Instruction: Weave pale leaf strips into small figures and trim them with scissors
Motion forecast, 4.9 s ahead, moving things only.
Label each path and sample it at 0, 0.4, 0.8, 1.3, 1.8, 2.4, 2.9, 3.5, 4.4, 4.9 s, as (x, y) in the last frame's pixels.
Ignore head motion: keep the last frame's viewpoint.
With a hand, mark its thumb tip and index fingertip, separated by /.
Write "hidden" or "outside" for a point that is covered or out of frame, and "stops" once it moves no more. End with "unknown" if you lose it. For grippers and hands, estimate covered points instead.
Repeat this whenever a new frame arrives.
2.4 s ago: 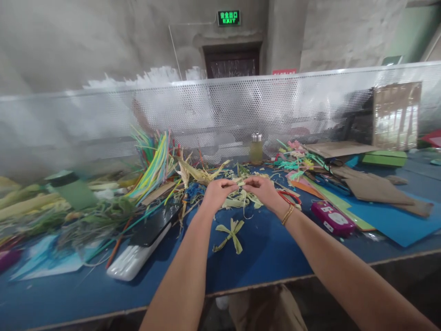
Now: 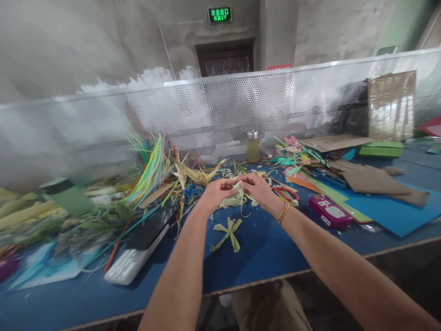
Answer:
tangle of pale leaf scraps: (234, 199) (234, 199) (234, 199) (234, 199) (234, 199) (234, 199) (240, 194) (236, 192) (234, 188) (218, 184)
left hand: (239, 192)/(239, 185) (232, 184)/(234, 182) (238, 188)/(236, 185) (236, 186)/(235, 186) (227, 192)/(228, 190) (213, 184)/(214, 182) (229, 190)/(231, 187) (229, 186)/(231, 184) (222, 199)/(227, 196) (206, 188)/(207, 191)
right hand: (240, 184)/(237, 183) (240, 180)/(244, 186) (240, 178)/(246, 188) (239, 184)/(238, 183) (252, 181)/(249, 179) (259, 178)/(254, 178) (251, 187)/(247, 190) (250, 188)/(241, 180) (244, 202)/(241, 201) (251, 197)/(252, 199)

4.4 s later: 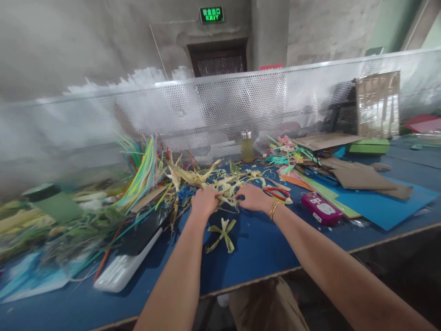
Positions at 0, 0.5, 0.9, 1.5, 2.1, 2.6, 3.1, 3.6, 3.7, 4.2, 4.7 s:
tangle of pale leaf scraps: (227, 188) (211, 185) (207, 181) (219, 186) (223, 187) (224, 187) (207, 190) hidden hidden hidden hidden
red and yellow scissors: (277, 193) (277, 193) (277, 193) (277, 193) (249, 203) stops
short wide pale husk piece: hidden hidden hidden hidden hidden (270, 186) (233, 183) (232, 184) stops
left hand: (217, 200)/(221, 197) (200, 189)/(201, 192) (197, 183)/(199, 185) (210, 186)/(208, 184) (216, 185)/(216, 183) (218, 184)/(218, 182) (240, 186)/(238, 185) (230, 183)/(228, 187) (230, 184)/(230, 183) (226, 184)/(233, 185) (230, 185)/(229, 184)
right hand: (238, 202)/(236, 201) (245, 197)/(246, 199) (257, 181)/(256, 184) (278, 189)/(278, 185) (260, 194)/(264, 196) (274, 184)/(272, 185) (234, 186)/(240, 183) (238, 184)/(242, 183) (239, 184)/(241, 181) (241, 184)/(236, 183) (237, 183)/(238, 183)

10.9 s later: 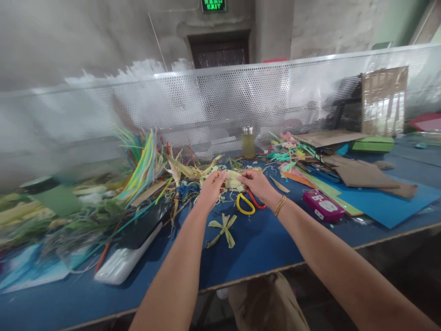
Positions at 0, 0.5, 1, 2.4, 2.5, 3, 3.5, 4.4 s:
short wide pale husk piece: (233, 180) (214, 179) hidden (230, 198) stops
bundle of dried corn husks: (195, 172) (195, 172) (195, 172) (176, 153) (179, 153) (218, 162) (218, 162) (203, 149)
left hand: (228, 173)/(229, 179) (216, 196)/(216, 189) (234, 198)/(246, 195) (181, 158)/(176, 159) (182, 157)/(177, 158) (193, 170)/(193, 169) (194, 168)/(192, 168) (211, 165)/(208, 162)
right hand: (238, 177)/(241, 181) (246, 179)/(247, 175) (243, 194)/(231, 191) (248, 174)/(246, 172) (247, 175)/(246, 173) (245, 178)/(243, 175) (241, 180)/(240, 179) (242, 179)/(240, 180)

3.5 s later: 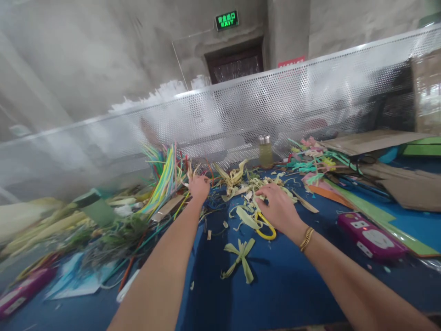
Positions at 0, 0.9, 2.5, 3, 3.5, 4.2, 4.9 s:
bundle of dried corn husks: (233, 178) (216, 166) (221, 179) (217, 178) (213, 181) (212, 180) (232, 181)
left hand: (209, 181)/(207, 181) (226, 179)/(224, 175) (233, 189)/(233, 190) (230, 189)/(230, 189) (228, 188)/(227, 191) (226, 191)/(224, 192) (235, 198)/(232, 192)
right hand: (259, 198)/(257, 197) (260, 198)/(257, 198) (240, 192)/(240, 193) (245, 184)/(246, 188) (244, 182)/(243, 191) (247, 184)/(249, 191) (252, 179)/(253, 186)

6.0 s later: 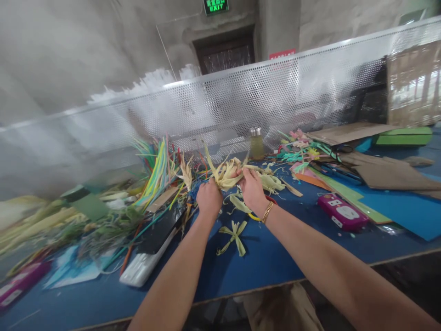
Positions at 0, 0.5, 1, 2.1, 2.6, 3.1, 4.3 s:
bundle of dried corn husks: (227, 175) (228, 174) hidden (208, 181) stops
long pale husk leaf: hidden hidden (237, 178) (225, 177) (223, 181) (212, 193) (238, 163)
right hand: (242, 167)/(239, 176) (217, 183)/(223, 194) (254, 159)/(248, 164) (228, 188)/(234, 187) (233, 190)/(236, 190) (226, 203)/(226, 201) (252, 175)/(253, 178)

